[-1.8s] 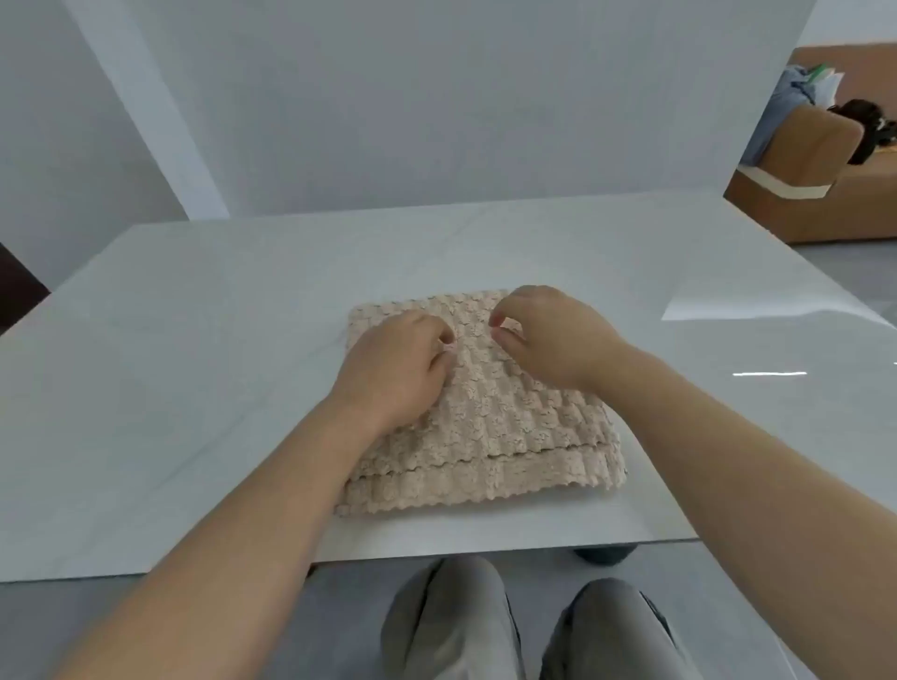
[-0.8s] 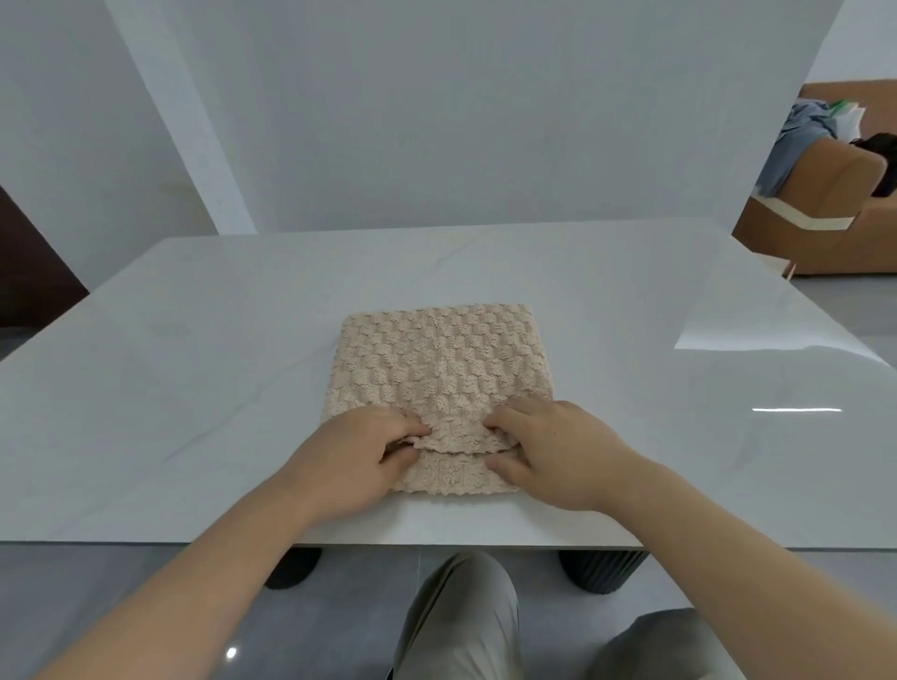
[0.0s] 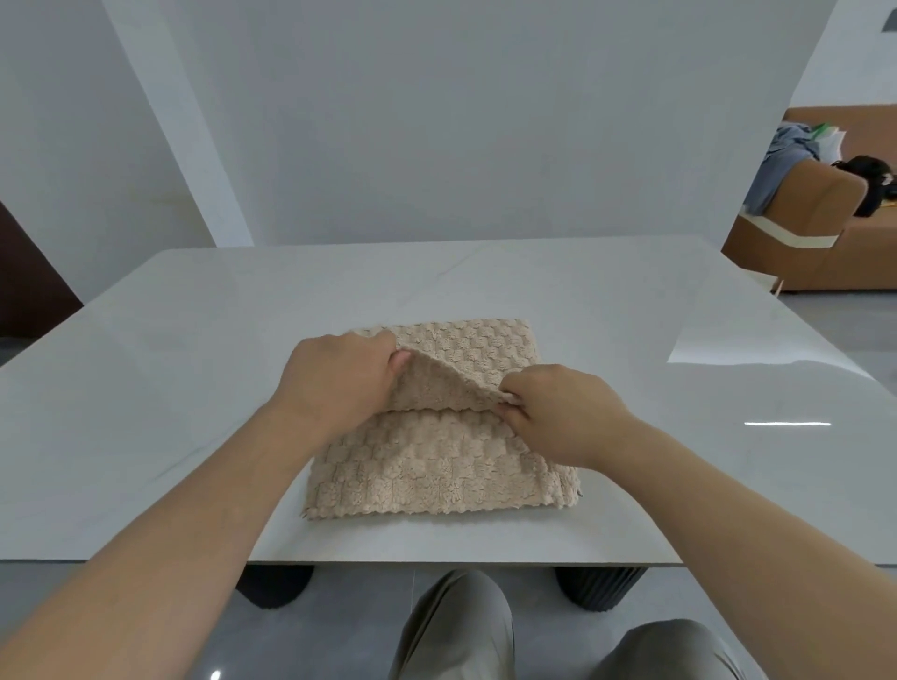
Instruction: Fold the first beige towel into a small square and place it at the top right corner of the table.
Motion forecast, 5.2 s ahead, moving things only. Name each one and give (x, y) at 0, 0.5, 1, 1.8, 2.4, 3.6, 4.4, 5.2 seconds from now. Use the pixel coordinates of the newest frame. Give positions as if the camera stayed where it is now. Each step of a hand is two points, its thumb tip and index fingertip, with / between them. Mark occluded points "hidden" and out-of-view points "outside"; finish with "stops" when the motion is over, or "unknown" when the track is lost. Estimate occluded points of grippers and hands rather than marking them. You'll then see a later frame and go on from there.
beige textured towel: (448, 365) (441, 352) (419, 310) (460, 320) (607, 314) (693, 385) (702, 397) (719, 402)
left hand: (403, 345)/(374, 363) (389, 338)/(423, 316) (429, 333)/(418, 262) (432, 322)/(426, 284) (557, 313)/(608, 267) (695, 456)/(652, 383) (611, 417)/(626, 416) (630, 443)/(695, 428)
right hand: (502, 398)/(524, 411) (494, 344)/(495, 354) (453, 337)/(452, 325) (475, 347)/(487, 297) (672, 315)/(656, 294) (750, 414)/(745, 411) (807, 429)/(789, 436) (825, 453)/(812, 454)

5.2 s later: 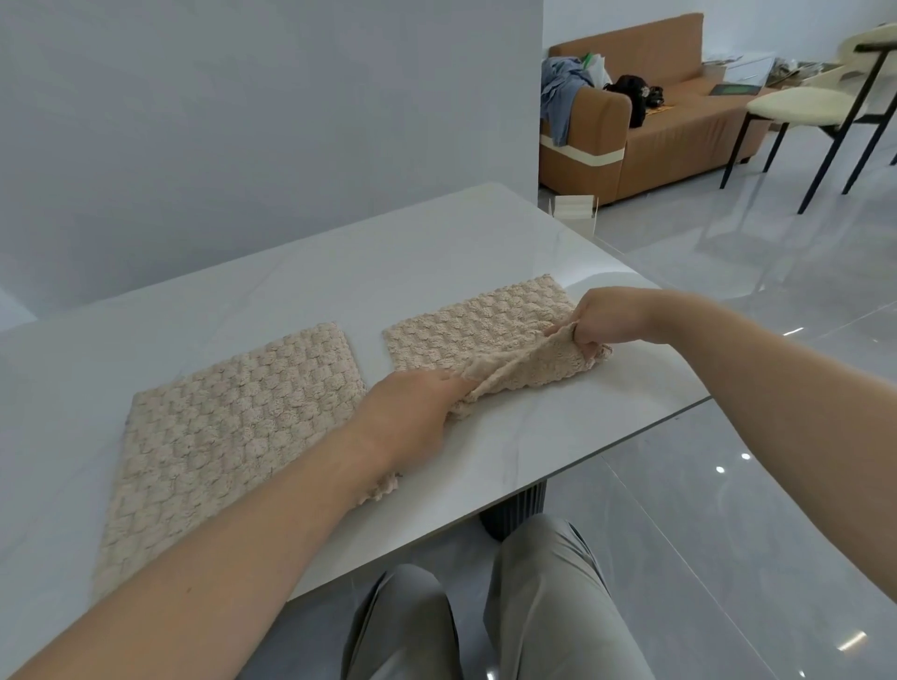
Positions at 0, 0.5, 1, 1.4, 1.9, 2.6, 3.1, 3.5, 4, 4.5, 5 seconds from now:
beige textured towel: (493, 341) (494, 345) (499, 349) (507, 341) (498, 345) (497, 331) (490, 308) (479, 305) (466, 307) (460, 307) (457, 305)
left hand: (434, 407)/(486, 370) (442, 390)/(448, 406) (447, 408)/(438, 415) (440, 366)/(427, 373) (428, 335)/(416, 334) (426, 328)/(413, 314) (422, 295)/(407, 289) (412, 286)/(387, 281) (390, 296)/(376, 288) (374, 302)/(351, 292) (365, 290)/(370, 285)
right hand: (590, 351)/(586, 355) (589, 331)/(595, 327) (597, 329)/(604, 338) (580, 318)/(592, 327) (561, 293)/(552, 302) (559, 283)/(555, 282) (573, 263)/(570, 266) (568, 251)/(563, 258) (552, 252)/(548, 253) (551, 254)/(550, 249) (546, 253)/(538, 250)

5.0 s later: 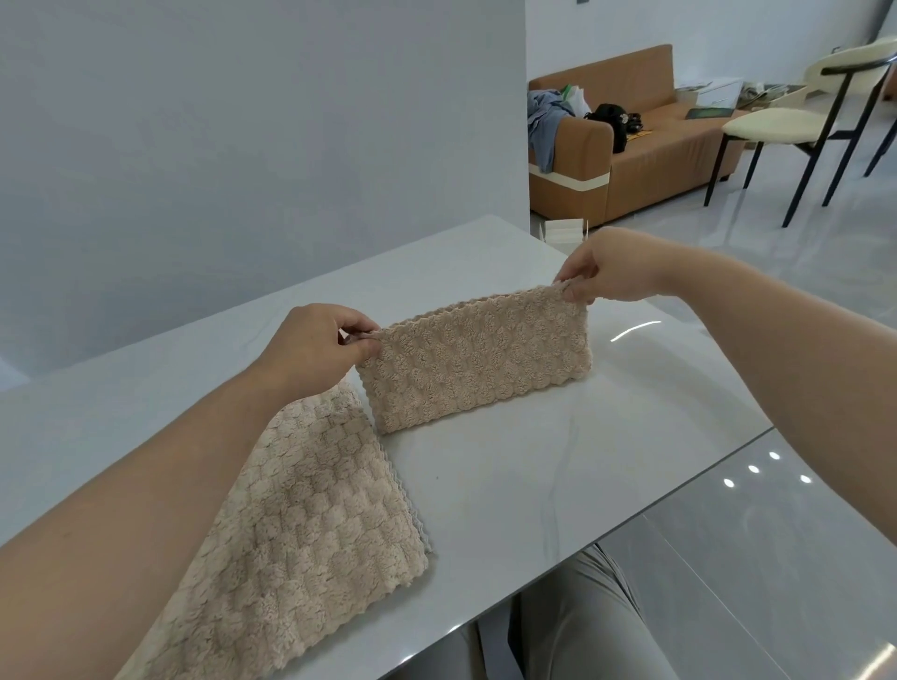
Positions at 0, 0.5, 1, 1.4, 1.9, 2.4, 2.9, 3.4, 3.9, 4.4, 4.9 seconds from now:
beige textured towel: (479, 356) (478, 351) (478, 337) (471, 300) (493, 352) (492, 359) (496, 359) (492, 368) (498, 362) (510, 350) (522, 358)
left hand: (379, 344)/(384, 338) (363, 340)/(370, 336) (399, 350)/(382, 349) (402, 344)/(389, 345) (421, 411)/(425, 407) (475, 387)/(436, 408) (482, 348)/(461, 330) (453, 362)/(420, 346) (464, 356)/(409, 338) (541, 362)/(480, 331) (577, 389)/(499, 336)
right hand: (566, 294)/(555, 290) (567, 303)/(563, 297) (570, 290)/(566, 285) (566, 268)/(555, 269) (603, 342)/(585, 345) (594, 345)/(592, 357) (492, 339)/(484, 323) (515, 322)/(526, 300) (538, 301)/(561, 283) (545, 319)/(574, 320) (535, 286)/(518, 269)

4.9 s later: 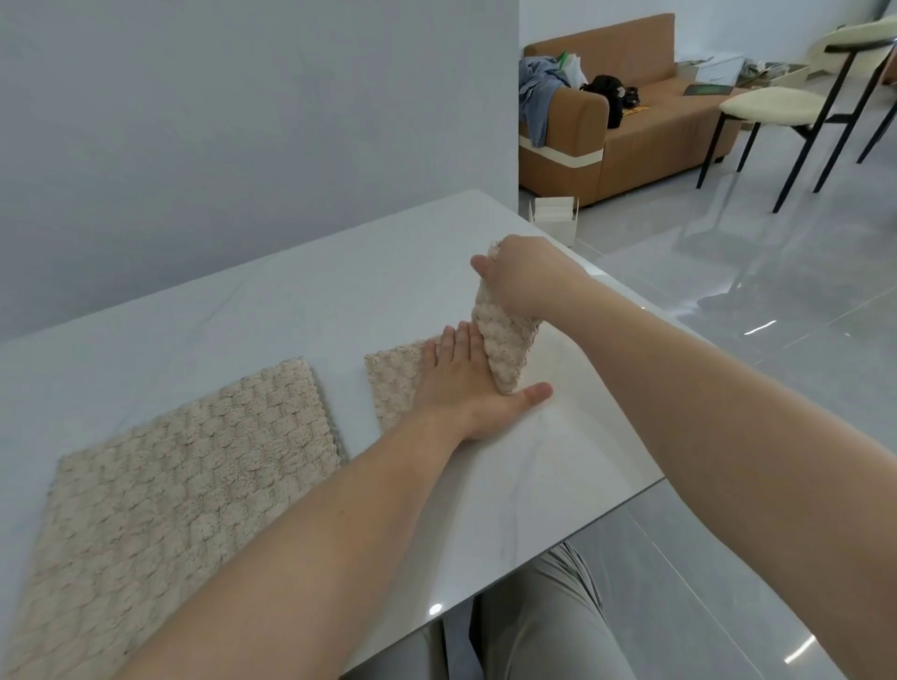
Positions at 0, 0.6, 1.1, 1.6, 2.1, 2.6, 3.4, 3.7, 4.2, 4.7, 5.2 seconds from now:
beige textured towel: (491, 346) (510, 396) (451, 388) (459, 395) (456, 396) (457, 396) (407, 366) (376, 383) (367, 406) (370, 344) (387, 343)
left hand: (547, 381)/(470, 321) (547, 430)/(493, 323) (383, 367)/(392, 369) (409, 350)/(403, 367) (405, 364)/(400, 365) (408, 361)/(396, 379) (396, 307)/(394, 292) (373, 297)/(369, 302) (359, 298)/(340, 311) (343, 253)/(329, 279) (351, 254)/(339, 273)
right hand: (508, 269)/(491, 249) (483, 308)/(515, 304) (452, 402)/(440, 350) (449, 447)/(419, 414) (441, 458)/(415, 437) (424, 474)/(419, 461) (464, 353)/(465, 312) (412, 373)/(413, 364) (421, 389)/(418, 411) (424, 410)/(452, 351) (438, 400)/(441, 359)

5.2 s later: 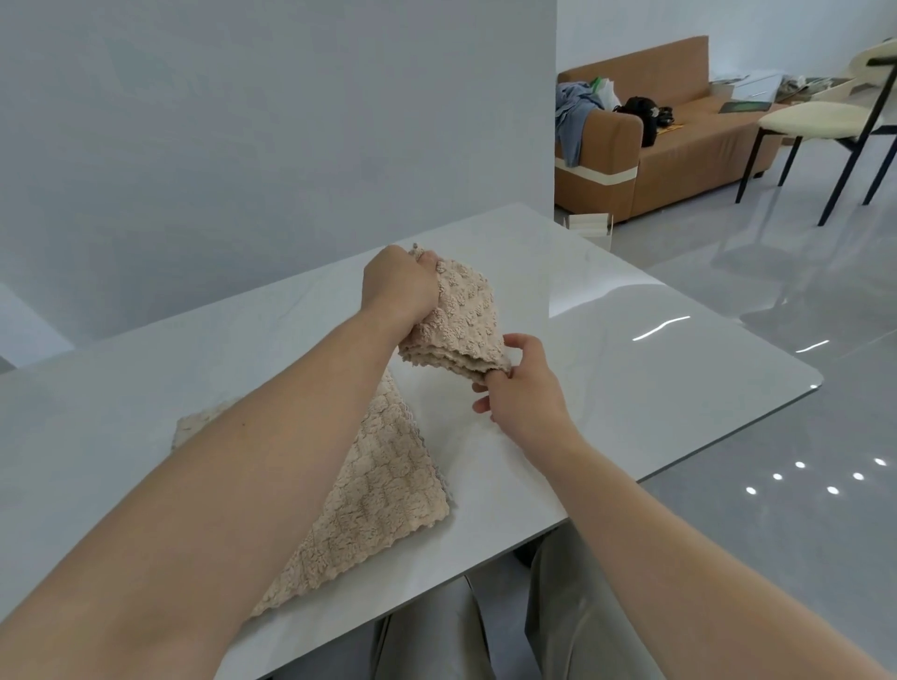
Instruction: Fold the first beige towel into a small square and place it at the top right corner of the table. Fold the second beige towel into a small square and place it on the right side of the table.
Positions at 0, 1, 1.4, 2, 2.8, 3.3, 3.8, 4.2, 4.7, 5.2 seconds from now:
beige textured towel: (457, 321) (465, 329) (463, 329) (491, 323) (498, 252) (488, 248) (490, 253) (487, 249) stops
left hand: (426, 249)/(412, 267) (443, 246)/(429, 272) (423, 280)/(443, 313) (452, 300)/(448, 330) (464, 243)/(467, 246) (460, 242)/(441, 233) (481, 241)/(476, 239) (480, 242)/(461, 228) (444, 282)/(447, 276) (340, 350)/(358, 349)
right hand: (500, 372)/(501, 338) (513, 288)/(488, 329) (498, 266)/(510, 295) (518, 276)/(526, 278) (523, 229)/(506, 221) (498, 220)/(508, 217) (504, 229)/(484, 227) (506, 233)/(491, 222) (472, 257)/(456, 260) (405, 323)/(386, 323)

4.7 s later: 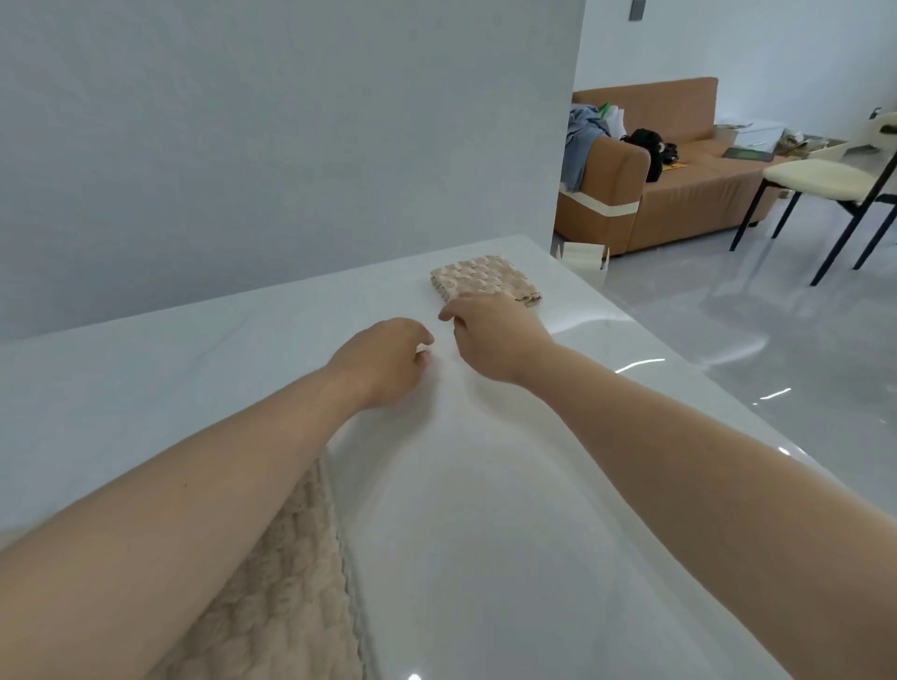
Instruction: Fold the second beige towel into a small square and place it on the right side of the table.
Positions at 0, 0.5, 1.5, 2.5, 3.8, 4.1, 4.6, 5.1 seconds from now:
beige textured towel: (273, 596) (273, 596) (273, 596) (221, 594) (189, 631) (143, 504) (226, 402) (191, 421)
left hand: (424, 345)/(429, 333) (239, 480)/(274, 469) (7, 574)/(20, 535) outside outside outside outside/(68, 369) outside
right hand: (465, 317)/(443, 314) (353, 441)/(326, 427) (263, 464)/(261, 441) (263, 476)/(260, 453) (210, 540)/(239, 541) (112, 411)/(128, 400) (181, 335)/(218, 355) (140, 318)/(204, 351)

